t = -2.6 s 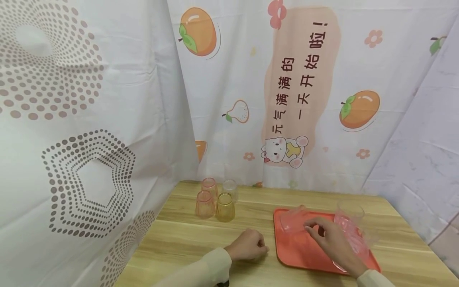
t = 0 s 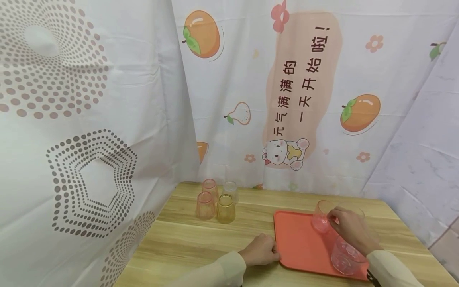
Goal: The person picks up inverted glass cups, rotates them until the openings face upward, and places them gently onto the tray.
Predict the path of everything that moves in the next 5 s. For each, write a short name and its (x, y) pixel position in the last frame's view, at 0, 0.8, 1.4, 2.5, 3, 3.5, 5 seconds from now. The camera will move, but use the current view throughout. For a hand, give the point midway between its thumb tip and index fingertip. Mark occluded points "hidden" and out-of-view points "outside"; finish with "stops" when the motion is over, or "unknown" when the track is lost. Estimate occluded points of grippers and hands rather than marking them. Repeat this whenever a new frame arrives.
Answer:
left hand: (275, 262) (275, 262) (275, 263) (275, 261) (276, 261) (276, 261) (230, 202)
right hand: (330, 223) (326, 221) (325, 221) (306, 242) (297, 257) (289, 268) (289, 273)

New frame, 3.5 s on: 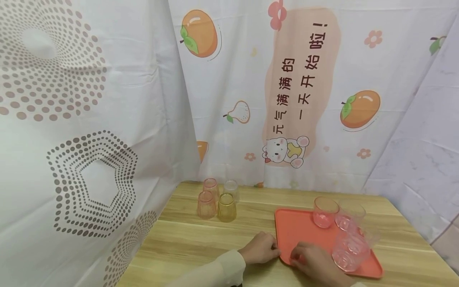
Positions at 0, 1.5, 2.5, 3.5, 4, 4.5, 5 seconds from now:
yellow transparent cup: (227, 207) (228, 210) (227, 209) (227, 210) (227, 212) (229, 215) (231, 220)
left hand: (278, 259) (230, 201) (229, 203) (229, 205) (228, 206) (229, 209) (233, 213)

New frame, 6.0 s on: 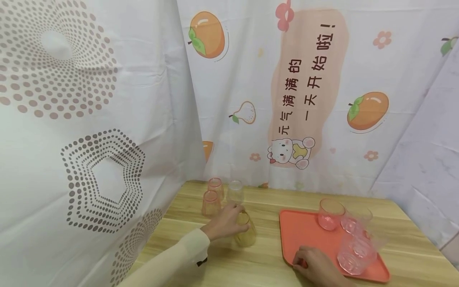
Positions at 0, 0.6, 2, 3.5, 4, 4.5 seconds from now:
yellow transparent cup: (245, 229) (253, 235) (268, 244) (303, 226) (311, 225) (318, 226)
left hand: (246, 221) (253, 226) (263, 242) (275, 255) (278, 258) (281, 260)
right hand: (294, 273) (291, 269) (286, 250) (310, 235) (317, 234) (324, 234)

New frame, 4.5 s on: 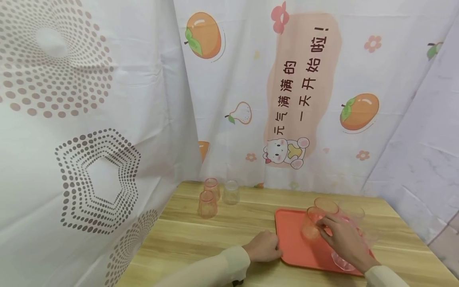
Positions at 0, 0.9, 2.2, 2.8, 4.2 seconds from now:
yellow transparent cup: (313, 224) (319, 228) stops
left hand: (277, 258) (278, 258) (277, 256) (276, 257) (214, 197)
right hand: (318, 231) (323, 235) (301, 252) (294, 271) (293, 272)

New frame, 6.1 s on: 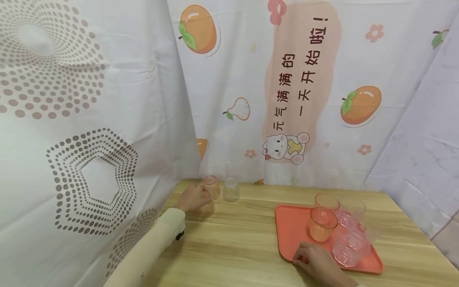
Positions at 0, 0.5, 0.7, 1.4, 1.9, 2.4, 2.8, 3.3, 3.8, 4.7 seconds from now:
pink transparent cup: (206, 203) (213, 205) (215, 206) (235, 215) (250, 226) (266, 237) (272, 237) (282, 230) (286, 220) (292, 212)
right hand: (293, 268) (294, 268) (294, 268) (291, 261) (287, 251) (283, 249) (287, 243) (293, 234) (295, 227) (298, 219)

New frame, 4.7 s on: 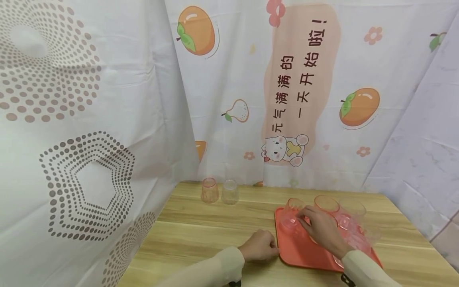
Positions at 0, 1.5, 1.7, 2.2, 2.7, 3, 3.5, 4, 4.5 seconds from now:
pink transparent cup: (292, 215) (300, 211) stops
left hand: (275, 258) (277, 258) (277, 259) (277, 259) (277, 259) (278, 258) (278, 259) (278, 258) (271, 242)
right hand: (297, 222) (302, 215) (303, 215) (301, 215) (295, 227) (292, 238) (290, 262) (289, 271) (290, 271)

